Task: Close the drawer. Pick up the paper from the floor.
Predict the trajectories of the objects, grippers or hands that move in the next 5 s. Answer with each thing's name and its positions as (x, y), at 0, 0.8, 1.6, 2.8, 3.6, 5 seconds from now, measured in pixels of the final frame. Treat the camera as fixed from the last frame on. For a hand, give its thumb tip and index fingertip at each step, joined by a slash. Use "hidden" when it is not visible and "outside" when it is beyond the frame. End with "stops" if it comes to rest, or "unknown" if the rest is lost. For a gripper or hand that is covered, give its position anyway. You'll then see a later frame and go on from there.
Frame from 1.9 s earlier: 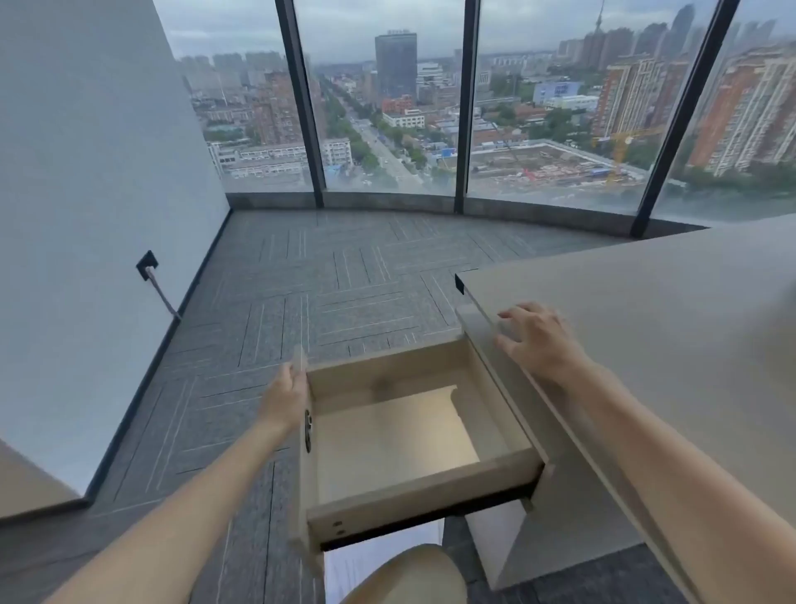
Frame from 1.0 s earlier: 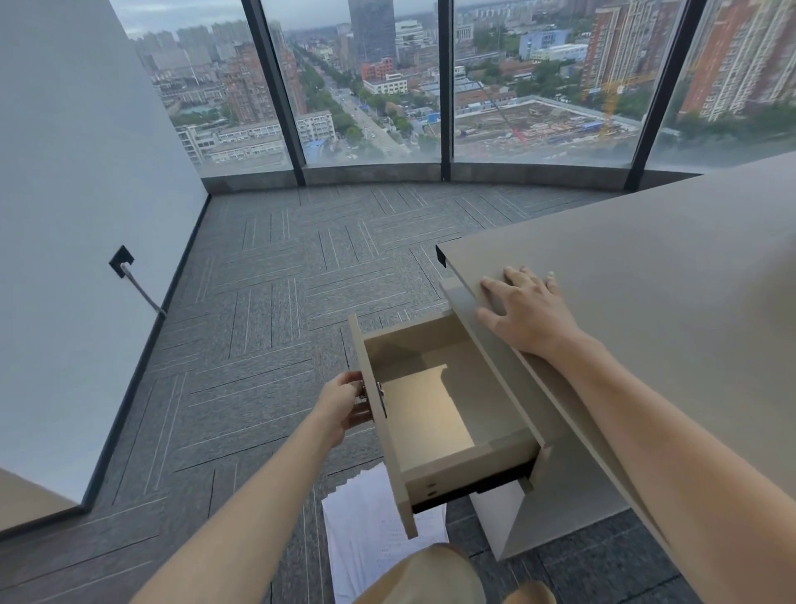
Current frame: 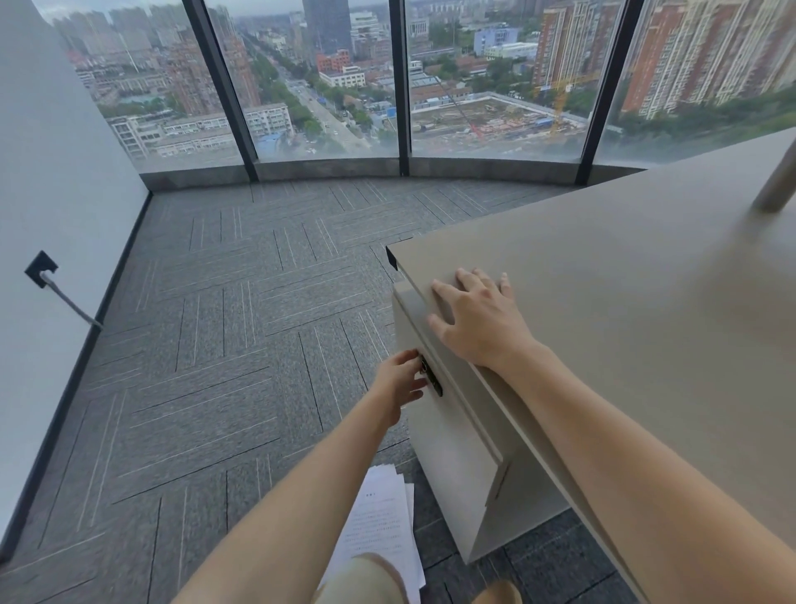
stack of white printed paper: (377, 526) (377, 526) (377, 526) (377, 526) (377, 526) (351, 551)
left hand: (423, 359)/(425, 354) (426, 364)/(428, 376) (400, 369)/(395, 385) (202, 526)/(207, 512) (289, 526)/(285, 525) (316, 561)/(305, 557)
right hand: (429, 313)/(434, 281) (430, 314)/(434, 282) (430, 317)/(436, 284) (289, 504)/(309, 452) (350, 488)/(360, 475) (364, 542)/(380, 515)

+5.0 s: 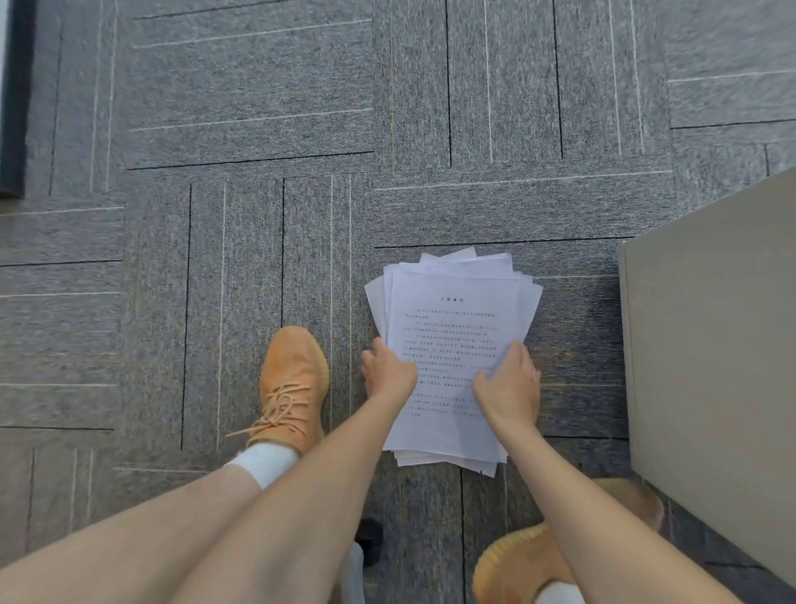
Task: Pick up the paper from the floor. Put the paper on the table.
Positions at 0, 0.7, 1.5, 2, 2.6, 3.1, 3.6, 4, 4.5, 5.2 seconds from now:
stack of white printed paper: (450, 361) (448, 370) (474, 248) hidden hidden hidden hidden hidden hidden hidden
left hand: (403, 367)/(386, 348) (410, 367)/(399, 345) (336, 255)/(360, 184) unknown
right hand: (483, 375)/(516, 344) (501, 367)/(523, 342) (626, 220)/(622, 191) unknown

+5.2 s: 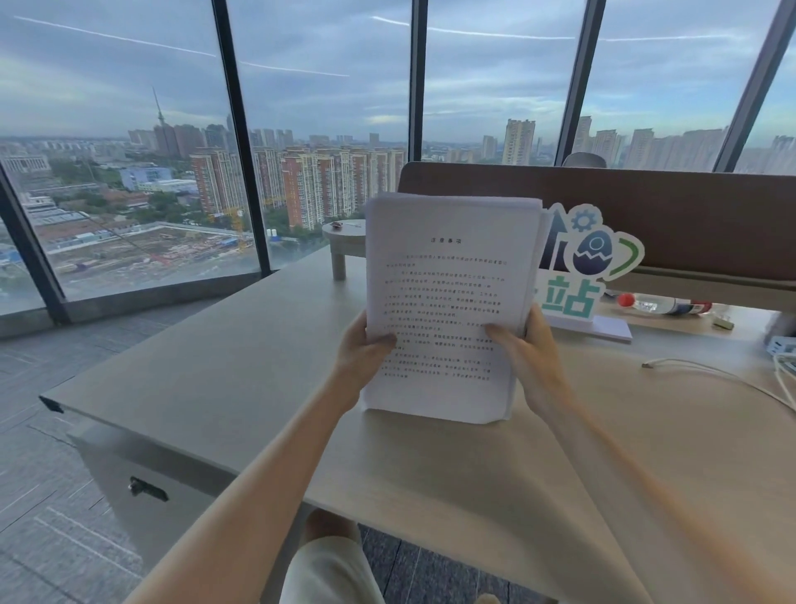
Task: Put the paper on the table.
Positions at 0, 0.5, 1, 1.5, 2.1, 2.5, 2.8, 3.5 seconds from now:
stack of white printed paper: (448, 309) (451, 304) (446, 302) (437, 298) (338, 319) (327, 319) (326, 311) (322, 307)
left hand: (388, 346)/(395, 317) (387, 319)/(396, 303) (386, 351)/(399, 325) (377, 339)/(379, 326) (282, 328)/(280, 319) (274, 318)/(279, 311) (277, 306)/(281, 301) (278, 303)/(276, 300)
right hand: (488, 330)/(498, 305) (495, 317)/(505, 298) (489, 337)/(489, 310) (478, 339)/(485, 315) (384, 329)/(376, 320) (373, 320)/(362, 322) (362, 316)/(367, 307) (357, 306)/(356, 314)

